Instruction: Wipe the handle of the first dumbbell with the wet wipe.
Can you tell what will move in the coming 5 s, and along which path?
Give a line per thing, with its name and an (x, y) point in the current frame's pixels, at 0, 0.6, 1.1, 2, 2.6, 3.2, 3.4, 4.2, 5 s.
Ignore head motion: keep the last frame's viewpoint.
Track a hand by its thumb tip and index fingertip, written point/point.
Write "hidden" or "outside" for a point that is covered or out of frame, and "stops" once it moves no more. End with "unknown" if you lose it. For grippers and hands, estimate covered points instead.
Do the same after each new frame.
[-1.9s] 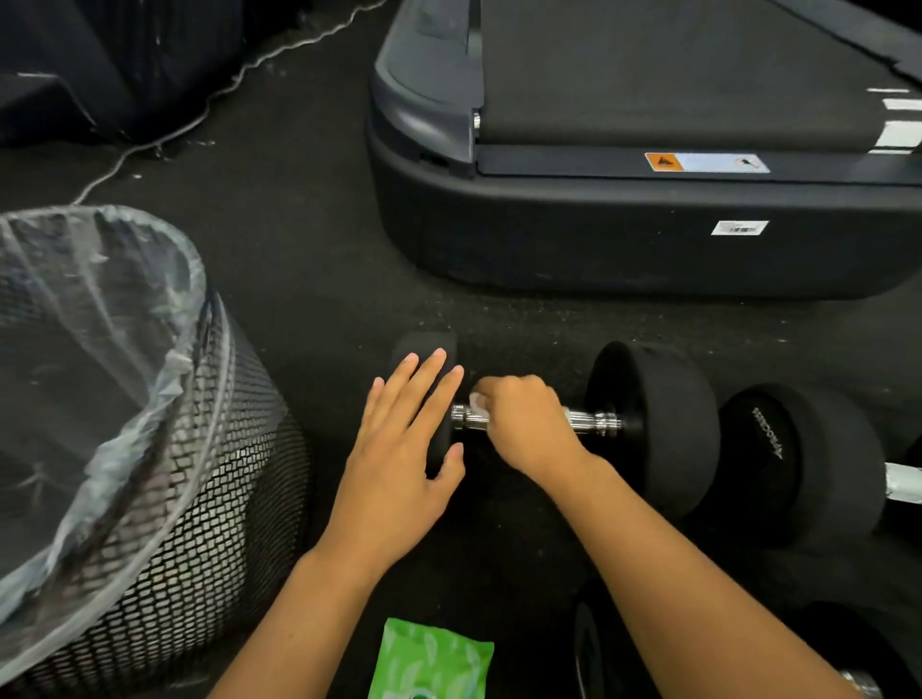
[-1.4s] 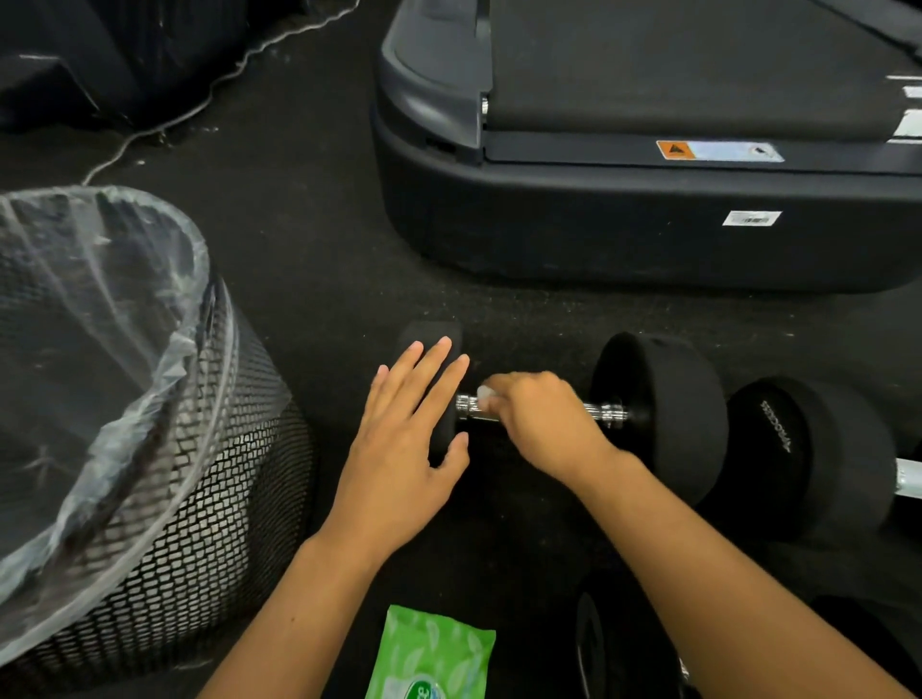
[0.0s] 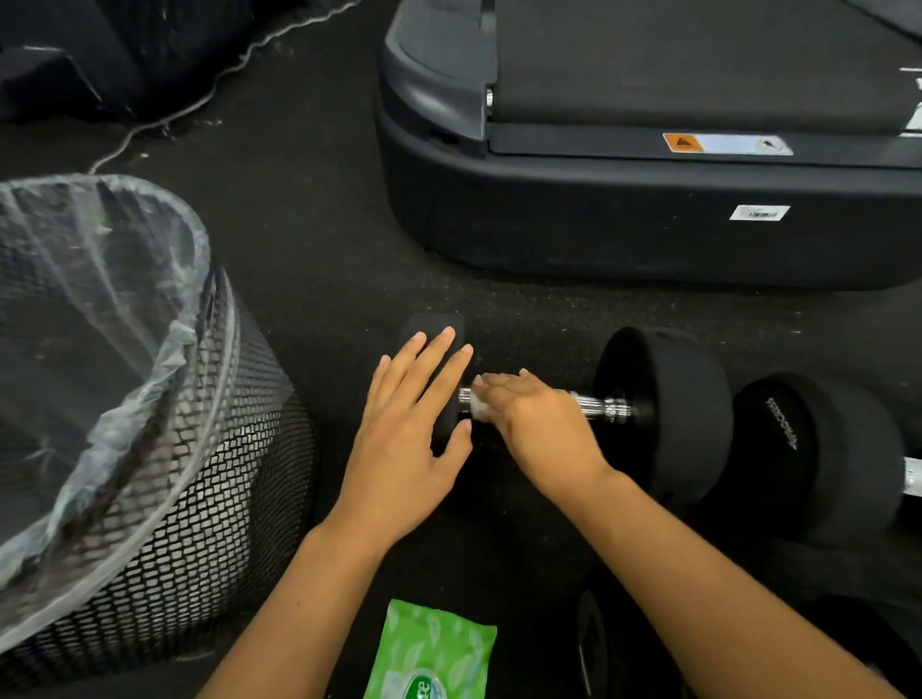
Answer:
white wet wipe: (480, 404) (482, 390) (477, 390) (476, 396) (502, 388) (482, 404) (516, 402) (511, 398) (566, 400)
left hand: (468, 421)/(467, 341) (467, 418)/(466, 344) (468, 419)/(467, 343) (469, 419)/(468, 342) (469, 418)/(466, 341) (470, 414)/(468, 341) (468, 421)/(468, 343) (469, 421)/(467, 344) (548, 425)/(556, 404)
right hand: (486, 409)/(476, 376) (476, 377)/(483, 393) (467, 382)/(468, 391) (486, 396)/(470, 381) (495, 378)/(489, 384) (507, 436)/(491, 388) (539, 421)/(509, 377) (517, 393)/(500, 389) (641, 374)/(639, 323)

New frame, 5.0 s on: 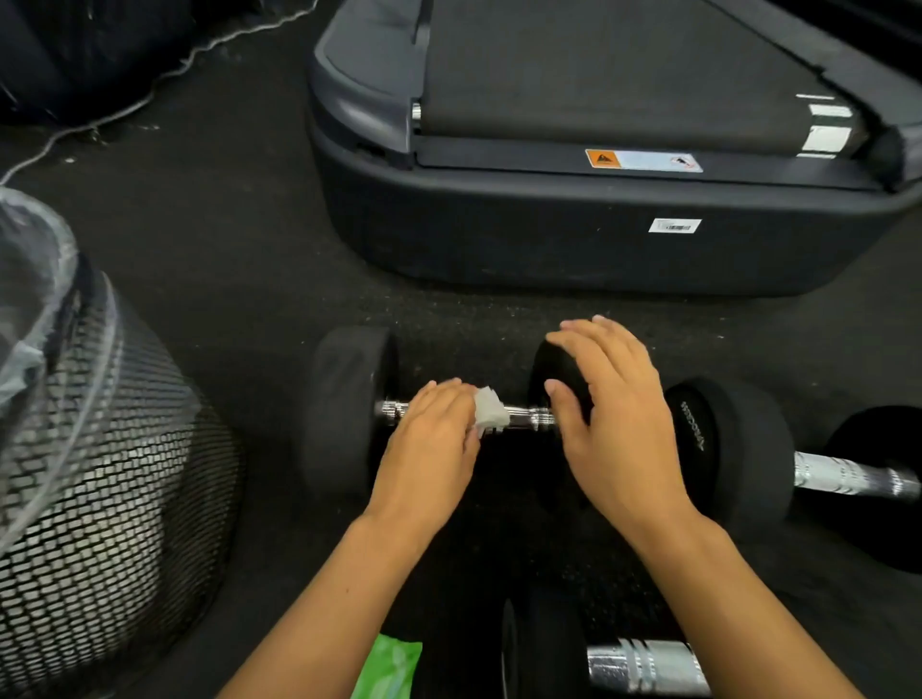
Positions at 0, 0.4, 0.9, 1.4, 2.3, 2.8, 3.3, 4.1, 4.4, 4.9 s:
white wet wipe: (490, 409) (500, 412) (517, 413) (535, 405) (538, 401) (538, 409) (536, 428) (541, 401) (539, 404) (528, 425)
left hand: (473, 435)/(480, 414) (463, 441)/(498, 396) (493, 423)/(514, 398) (534, 396)/(542, 402) (524, 395)/(530, 394) (532, 402)/(541, 403) (513, 430)/(529, 411) (528, 404)/(528, 403) (530, 402)/(538, 405) (511, 436)/(527, 411)
right hand: (552, 383)/(549, 333) (558, 384)/(575, 330) (562, 386)/(575, 344) stops

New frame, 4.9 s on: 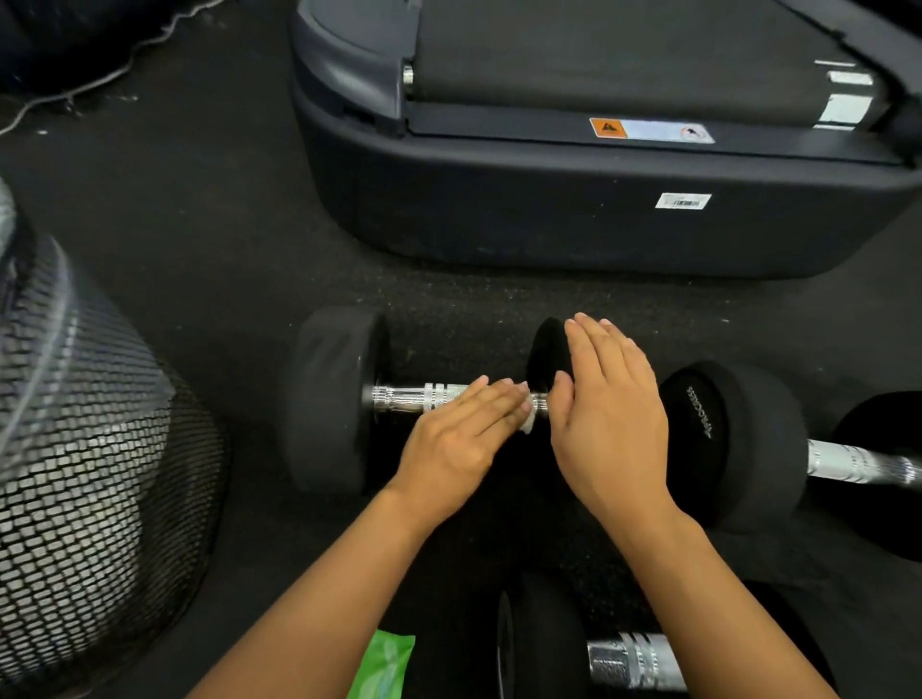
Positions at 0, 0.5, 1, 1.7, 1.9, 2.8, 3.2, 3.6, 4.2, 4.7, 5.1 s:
white wet wipe: (526, 411) (519, 414) (535, 404) (535, 404) (518, 390) (518, 410) (535, 395) (534, 398) (508, 405) (507, 409) (500, 432)
left hand: (508, 422)/(525, 396) (500, 414)/(518, 392) (532, 408)/(530, 383) (523, 413)/(536, 393) (517, 374)/(517, 376) (504, 419)/(518, 387) (526, 395)/(538, 380) (530, 382)/(534, 376) (498, 421)/(510, 391) (487, 426)/(507, 388) (502, 443)/(509, 381)
right hand: (566, 366)/(577, 321) (565, 365)/(576, 320) (567, 367)/(578, 322) (566, 368)/(578, 320) (564, 370)/(576, 322) (566, 368)/(577, 323) (565, 367)/(577, 320) (567, 368)/(580, 322) (564, 368)/(576, 322) (559, 376)/(574, 327) (560, 471)/(561, 411)

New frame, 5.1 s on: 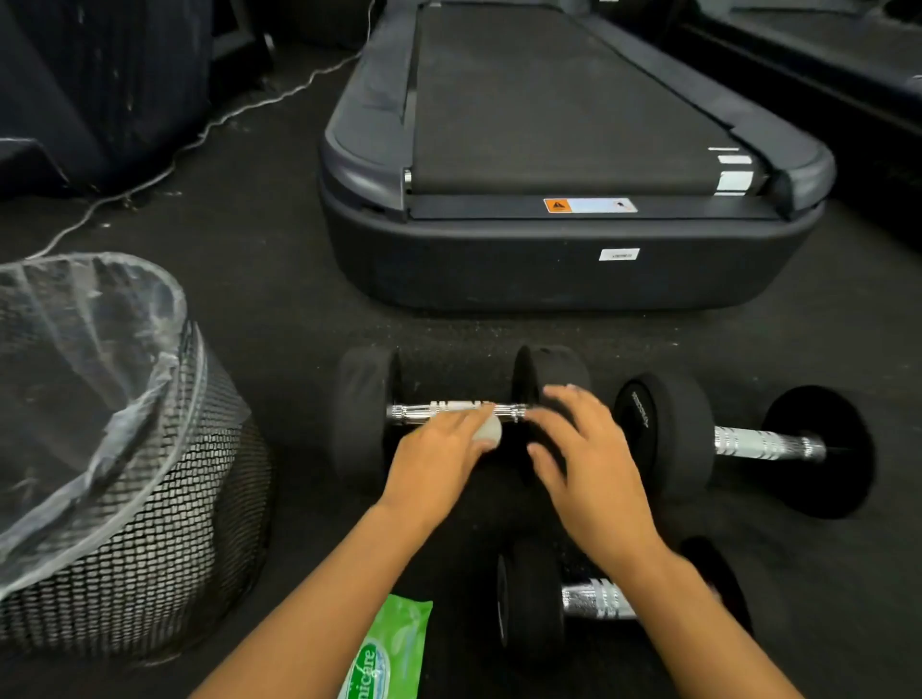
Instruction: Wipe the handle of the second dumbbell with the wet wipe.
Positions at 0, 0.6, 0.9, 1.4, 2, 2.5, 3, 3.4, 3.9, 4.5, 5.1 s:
white wet wipe: (488, 429) (611, 575) (608, 598) (584, 597) (564, 594) (563, 597) (578, 586) (568, 584) stops
left hand: (490, 437)/(493, 392) (609, 667)/(584, 535) (590, 660)/(564, 539) (583, 664)/(570, 532) (579, 671)/(560, 550) (577, 670)/(560, 548) (573, 675)/(559, 555) (573, 674)/(557, 552) (572, 680)/(556, 561) (573, 670)/(555, 550) (569, 664)/(561, 551)
right hand: (530, 449)/(528, 406) (626, 590)/(629, 589) (630, 632)/(615, 591) (590, 628)/(584, 581) (591, 615)/(562, 596) (578, 612)/(565, 586) (589, 585)/(577, 590) (557, 574)/(558, 589) (559, 563)/(560, 581) (570, 618)/(561, 586) (575, 614)/(563, 584)

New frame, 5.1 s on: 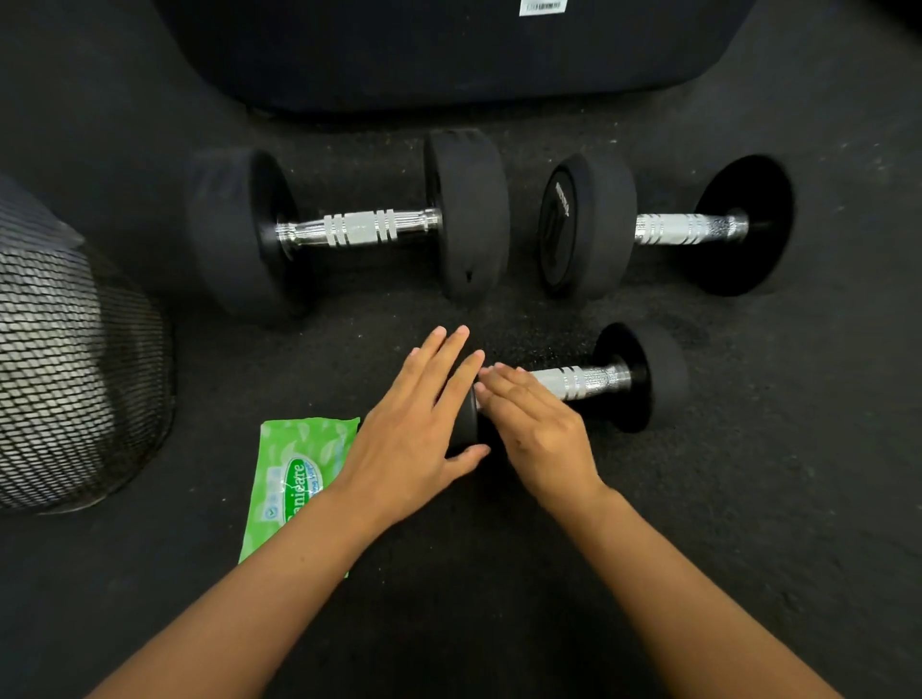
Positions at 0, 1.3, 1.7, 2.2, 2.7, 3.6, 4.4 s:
white wet wipe: (483, 383) (493, 382) (479, 382) (508, 400) (510, 373) (489, 396) (510, 396)
right hand: (492, 406)/(481, 382) (484, 361)/(483, 372) (484, 404)/(472, 385) (523, 406)/(511, 380) (511, 359)/(512, 370) (493, 403)/(484, 387) (517, 392)/(506, 385)

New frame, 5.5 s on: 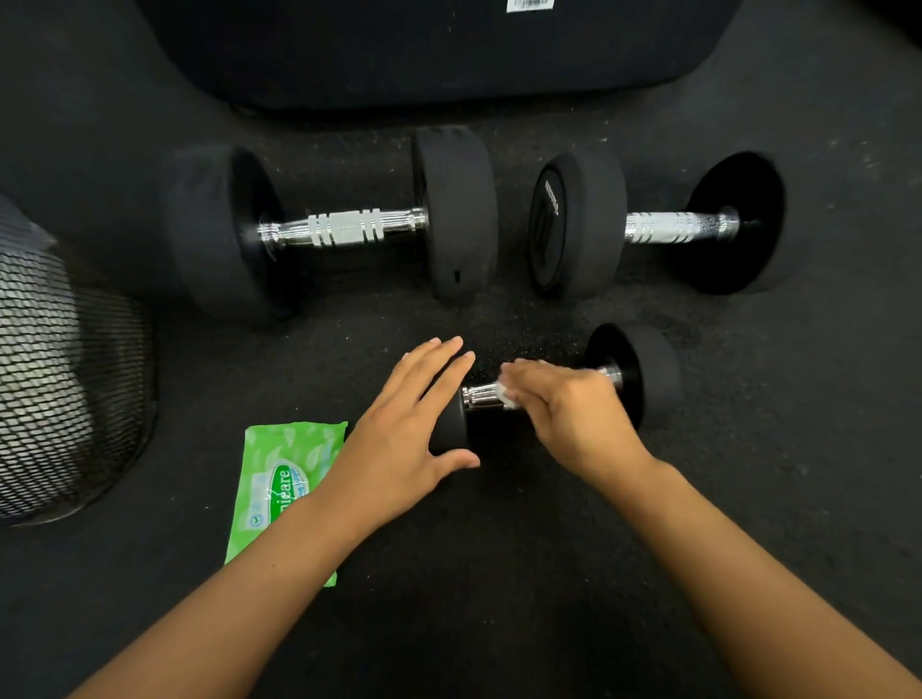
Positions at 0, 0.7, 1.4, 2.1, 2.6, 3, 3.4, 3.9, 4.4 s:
white wet wipe: (507, 392) (529, 394) (511, 385) (515, 377) (500, 386) (470, 392) (473, 396) (468, 395) (498, 382)
right hand: (512, 394)/(504, 394) (538, 400)/(529, 378) (519, 381)/(511, 367) (514, 362)/(519, 377) (495, 371)/(494, 376) (479, 398)/(467, 382) (493, 414)/(476, 389) (476, 408)/(464, 382) (511, 381)/(496, 377)

